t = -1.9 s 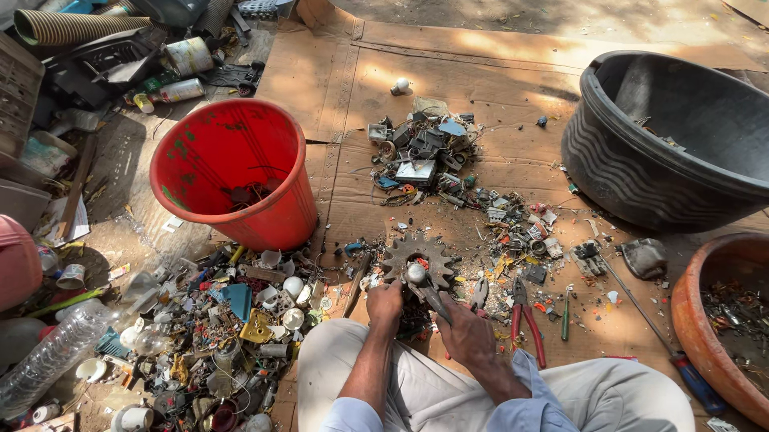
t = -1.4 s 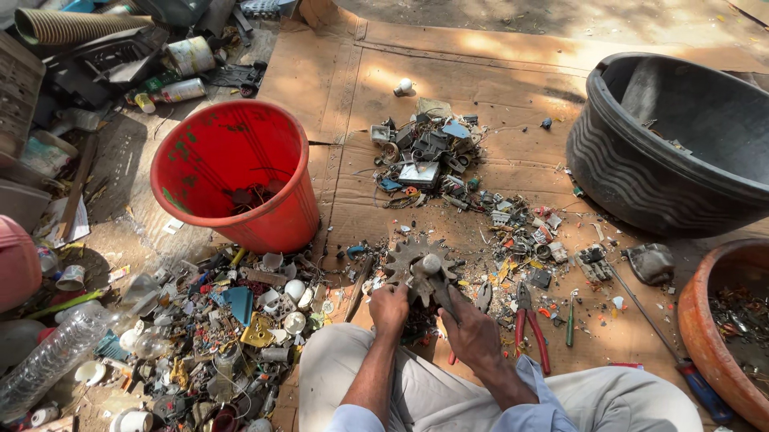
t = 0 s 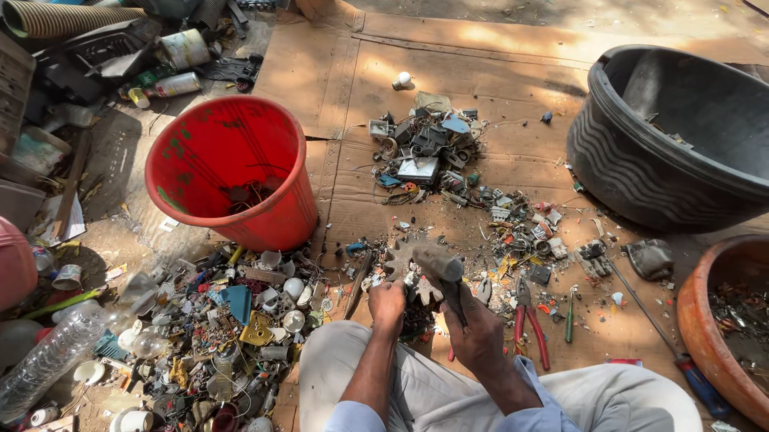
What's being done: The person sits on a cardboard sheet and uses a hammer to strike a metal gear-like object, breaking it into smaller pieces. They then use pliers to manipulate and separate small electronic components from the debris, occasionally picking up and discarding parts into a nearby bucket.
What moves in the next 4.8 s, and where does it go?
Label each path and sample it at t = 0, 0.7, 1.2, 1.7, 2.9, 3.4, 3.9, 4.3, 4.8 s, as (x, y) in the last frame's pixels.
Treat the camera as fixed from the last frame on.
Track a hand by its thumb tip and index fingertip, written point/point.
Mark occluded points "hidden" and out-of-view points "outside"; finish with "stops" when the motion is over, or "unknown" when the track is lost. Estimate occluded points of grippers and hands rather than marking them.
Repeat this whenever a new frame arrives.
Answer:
hammer with dark handle: (449, 286) (448, 288) (451, 291) (451, 285) (458, 315) stops
pliers with red and black grips: (482, 300) (482, 300) (482, 300) (482, 300) (482, 300) (487, 298) (464, 345) (447, 336) (447, 331)
small electrical component with metal contacts: (406, 282) (405, 283) hidden hidden (429, 290) (427, 294) (423, 306) (417, 299) (418, 294)
left hand: (400, 284)/(401, 296) (398, 283)/(396, 293) (404, 297)/(405, 306) (405, 299)/(405, 305) (425, 300)/(429, 304) (420, 301)/(426, 309) (413, 307)/(414, 305) stops
right hand: (446, 311)/(460, 282) (447, 310)/(456, 285) (448, 315)/(461, 287) (451, 318)/(462, 287) (496, 323)/(507, 316) (500, 318)/(502, 335) (466, 373)/(454, 343) (449, 379)/(450, 363) (452, 374)/(455, 365)

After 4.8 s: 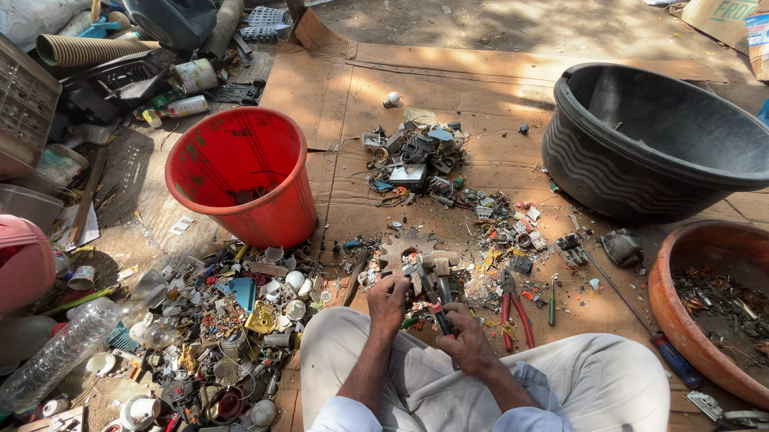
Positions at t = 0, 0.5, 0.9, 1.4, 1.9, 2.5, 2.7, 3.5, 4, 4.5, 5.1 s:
small electrical component with metal contacts: (408, 272) (409, 271) (408, 273) (408, 273) (402, 282) (407, 284) (407, 276) (403, 268) (397, 273) (403, 275) (390, 270)
left hand: (405, 279)/(405, 284) (409, 273)/(414, 279) (406, 270)/(414, 275) (405, 270)/(414, 290) (395, 267)/(409, 284) (402, 265)/(393, 293) (398, 264)/(403, 287) (413, 273)/(413, 266) (410, 277)/(408, 271) (416, 279)/(417, 272) (400, 267)/(401, 264)
right hand: (440, 341)/(443, 333) (449, 338)/(447, 312) (442, 337)/(443, 328) (440, 348)/(441, 339) (443, 342)/(441, 318) (454, 356)/(452, 341) (446, 344)/(442, 332) (443, 347)/(437, 333) (446, 346)/(436, 334) (452, 347)/(438, 333) (447, 350)/(440, 342)

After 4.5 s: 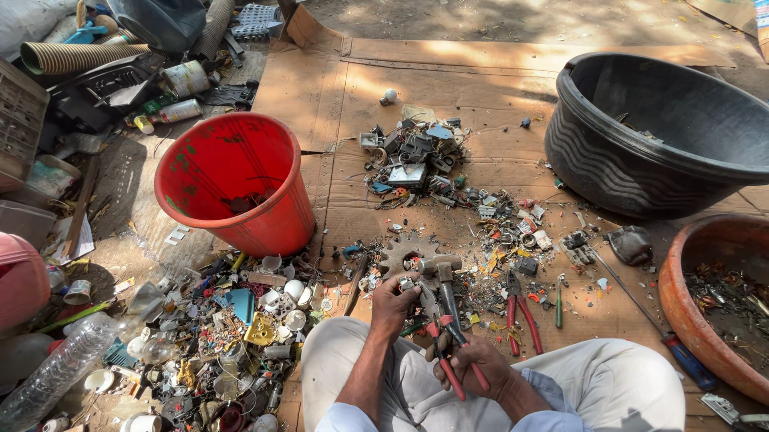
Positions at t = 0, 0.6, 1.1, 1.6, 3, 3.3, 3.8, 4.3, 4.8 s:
pliers with red and black grips: (442, 326) (441, 322) (448, 358) (448, 358) (448, 358) (448, 358) (448, 358) (448, 358) (434, 347)
small electrical component with metal contacts: (405, 284) (391, 280) (418, 292) (425, 291) (451, 311) (450, 311) (450, 308) (442, 307) (408, 278)
left hand: (418, 288)/(419, 281) (401, 276)/(402, 273) (429, 295)/(429, 290) (425, 298)/(433, 281) (444, 311)/(445, 307) (444, 313)/(446, 311) (441, 313)/(439, 313) (434, 302)/(436, 306) (401, 287)/(401, 280)
right hand: (456, 362)/(442, 347) (451, 363)/(444, 354) (450, 314)/(445, 309) (520, 289)/(518, 276) (453, 315)/(456, 301) (449, 318)/(450, 304) (456, 308)/(450, 302) (458, 304)/(452, 293) (438, 353)/(449, 354)

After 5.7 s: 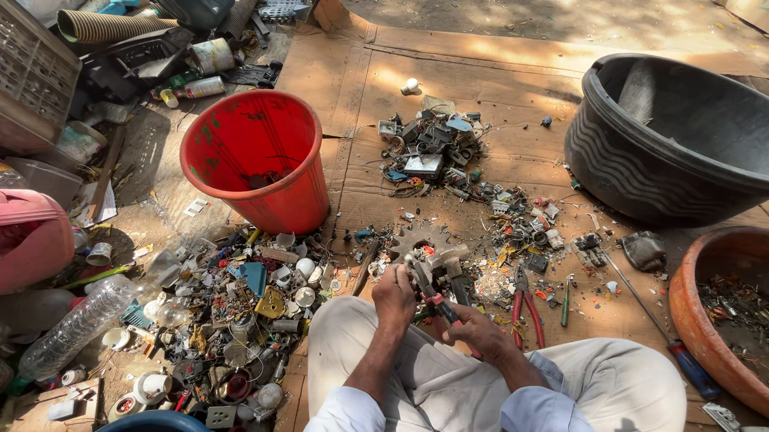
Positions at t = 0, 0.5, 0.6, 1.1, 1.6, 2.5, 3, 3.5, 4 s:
pliers with red and black grips: (435, 301) (441, 301) (440, 298) (446, 302) (441, 304) (444, 295) (440, 300) (447, 301) (453, 300)
small electrical component with metal contacts: (406, 263) (407, 273) (407, 272) (404, 260) (406, 255) (386, 261) (407, 273) (409, 277) (416, 274)
left hand: (402, 267)/(403, 268) (402, 265)/(403, 274) (401, 263)/(405, 271) (406, 264)/(408, 269) (402, 263)/(400, 262) (392, 258)/(398, 266) (403, 266)/(404, 276) (409, 274)/(413, 279) (418, 281)/(419, 288)
right hand: (446, 337)/(436, 325) (457, 331)/(438, 305) (457, 332)/(438, 307) (454, 329)/(440, 315) (453, 340)/(448, 333) (459, 339)/(449, 310) (462, 343)/(445, 311) (471, 338)/(456, 311) (477, 335)/(464, 312)

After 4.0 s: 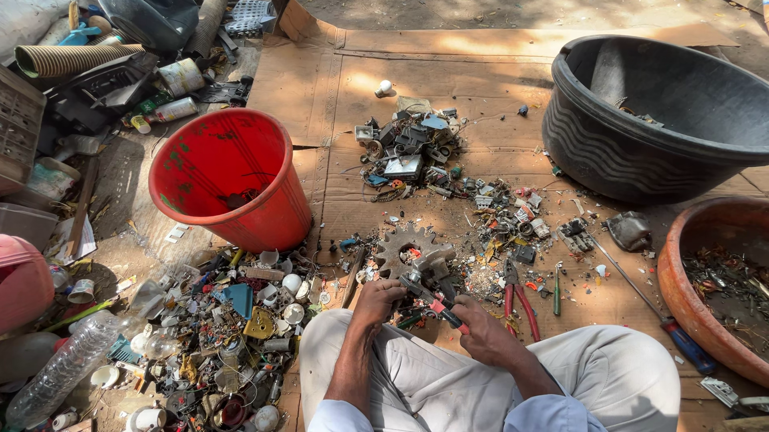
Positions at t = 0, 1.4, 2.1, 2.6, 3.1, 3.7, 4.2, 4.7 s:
pliers with red and black grips: (437, 307) (436, 309) (436, 310) (432, 317) (429, 318) (430, 320) (439, 299) (462, 293)
small electrical component with metal contacts: (401, 282) (399, 287) (398, 286) (398, 292) (395, 289) (399, 287) (376, 262) hidden
left hand: (404, 289)/(406, 296) (403, 296)/(400, 305) (402, 297)/(399, 305) (403, 297)/(404, 300) (398, 299)/(398, 307) (403, 292)/(405, 300) (380, 267)/(385, 268) (255, 177)/(276, 171)
right hand: (468, 339)/(453, 316) (453, 333)/(456, 297) (444, 336)/(442, 304) (438, 344)/(435, 309) (433, 338)/(434, 310) (427, 331)/(427, 347) (436, 313)/(437, 327) (455, 310)/(457, 326)

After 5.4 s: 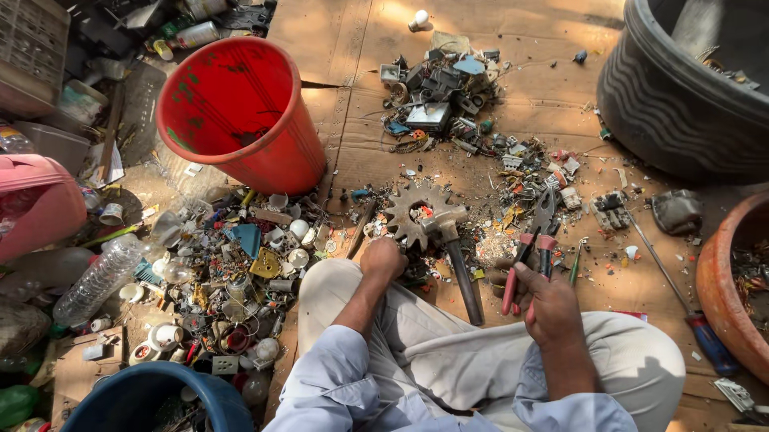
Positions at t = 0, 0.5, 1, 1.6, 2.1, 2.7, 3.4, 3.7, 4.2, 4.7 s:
hammer with dark handle: (459, 260) (459, 260) (459, 260) (459, 260) (459, 260) (459, 260) (457, 263) (441, 227) (431, 222) (423, 222)
pliers with red and black grips: (536, 245) (523, 247) (499, 259) (496, 276) stops
small dark scrap part: hidden hidden hidden (541, 171) (535, 153) (426, 240) (399, 226) stops
left hand: (400, 259)/(392, 257) (418, 273)/(415, 278) (393, 220)/(378, 204) (407, 197)/(402, 189) (405, 189)/(401, 185) (414, 224)/(418, 217) (398, 229)/(399, 222) (398, 230)/(398, 224) (399, 237)/(393, 237) (399, 235)/(397, 231)
right hand: (521, 267)/(513, 256) (516, 270)/(517, 250) (483, 266)/(484, 267) (502, 187)/(511, 188) (534, 149)/(535, 147) (440, 251)/(438, 252) (442, 253)/(448, 256) (436, 244)/(445, 233) (428, 245)/(442, 220) (422, 249)/(434, 223)

